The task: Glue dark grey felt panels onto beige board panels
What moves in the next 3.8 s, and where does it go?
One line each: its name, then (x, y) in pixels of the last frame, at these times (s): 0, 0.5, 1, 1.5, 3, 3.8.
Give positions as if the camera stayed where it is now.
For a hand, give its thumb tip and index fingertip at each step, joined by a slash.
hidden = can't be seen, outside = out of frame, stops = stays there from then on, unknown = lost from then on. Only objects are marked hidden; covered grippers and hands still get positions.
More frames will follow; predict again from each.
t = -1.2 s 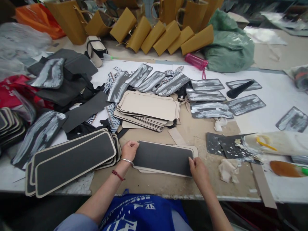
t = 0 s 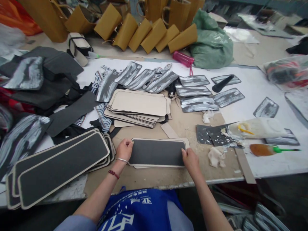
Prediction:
dark grey felt panel: (157, 153) (158, 153) (158, 153) (157, 152) (166, 150) (166, 151)
beige board panel: (158, 152) (155, 154) (155, 153) (157, 152) (165, 150) (168, 150)
left hand: (132, 142)/(132, 144) (128, 147)/(130, 146) (132, 148)/(132, 154) (133, 149)/(133, 152) (141, 149)/(141, 151) (154, 150)/(151, 139)
right hand: (183, 150)/(184, 154) (182, 150)/(184, 154) (182, 150)/(184, 154) (182, 150)/(184, 154) (192, 148)/(193, 152) (192, 149)/(192, 154)

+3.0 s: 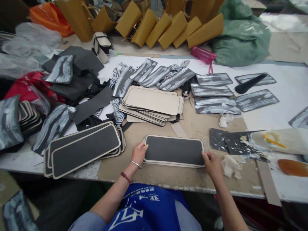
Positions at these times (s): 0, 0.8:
left hand: (150, 146)/(149, 148) (162, 149)/(160, 138)

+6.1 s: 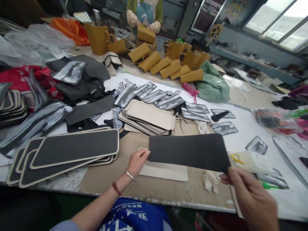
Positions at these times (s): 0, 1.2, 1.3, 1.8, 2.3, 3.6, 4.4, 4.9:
dark grey felt panel: (188, 151) (164, 164) (164, 164) (162, 164) (162, 164) stops
left hand: (150, 153)/(150, 158) (138, 162)/(137, 168) (138, 163)/(137, 168) (137, 163)/(136, 167) (136, 162)/(135, 167) (136, 162)/(135, 166) (151, 160)/(151, 149) (150, 160)/(152, 149)
right hand: (221, 176)/(219, 173) (188, 176)/(186, 182) (187, 176)/(186, 182) (188, 176)/(187, 182) (187, 176)/(187, 181) (187, 174)/(186, 181) (176, 169)/(180, 164) (163, 164)/(168, 152)

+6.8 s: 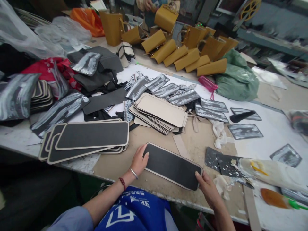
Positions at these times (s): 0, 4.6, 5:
dark grey felt panel: (172, 167) (91, 130) (91, 130)
beige board panel: (172, 167) (91, 130) (91, 130)
dark grey felt panel: (60, 114) (168, 162) (170, 172)
left hand: (147, 153)/(148, 144) (140, 134)/(136, 125) (144, 142)/(144, 142)
right hand: (197, 172)/(193, 168) (192, 188)/(187, 191) (202, 192)/(199, 185)

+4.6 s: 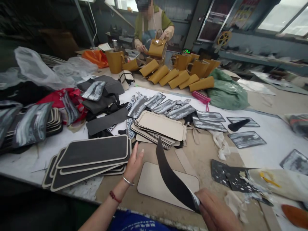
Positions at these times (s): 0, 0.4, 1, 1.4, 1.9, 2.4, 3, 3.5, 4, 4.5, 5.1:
dark grey felt panel: (173, 180) (179, 190) (171, 185) (171, 185) (169, 184) (168, 184) (169, 185) (169, 184) (171, 185) (171, 184) (170, 182)
left hand: (142, 151)/(138, 142) (147, 158)/(147, 159) (146, 168)/(144, 173) (145, 167)/(144, 172) (145, 168)/(143, 172) (145, 169)/(144, 173) (145, 168)/(143, 172) (145, 168)/(145, 166) (156, 183)/(159, 169) (156, 185)/(158, 169) (155, 182)/(159, 170)
right hand: (197, 205)/(193, 208) (210, 209)/(207, 202) (198, 188)/(201, 197) (197, 190)/(200, 200) (198, 189)/(199, 199) (197, 189)/(200, 199) (196, 191)/(199, 198) (195, 192)/(198, 198) (196, 190)/(197, 198) (197, 191)/(197, 197) (163, 185)/(167, 171)

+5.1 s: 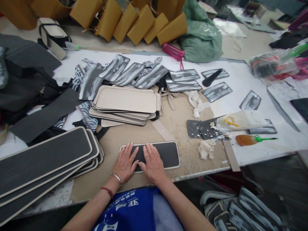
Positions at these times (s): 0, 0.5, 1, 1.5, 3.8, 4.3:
dark grey felt panel: (151, 157) (151, 157) (154, 157) (153, 158) (67, 153) (67, 153)
beige board panel: (151, 157) (151, 157) (154, 157) (153, 159) (67, 154) (67, 154)
left hand: (137, 160)/(138, 148) (136, 160)/(138, 148) (128, 156)/(126, 144) (121, 154)/(121, 157) unknown
right hand: (143, 162)/(146, 147) (164, 153)/(167, 139) (174, 152)/(178, 142) (174, 153)/(176, 157) (166, 143)/(166, 147) (165, 107)/(163, 110)

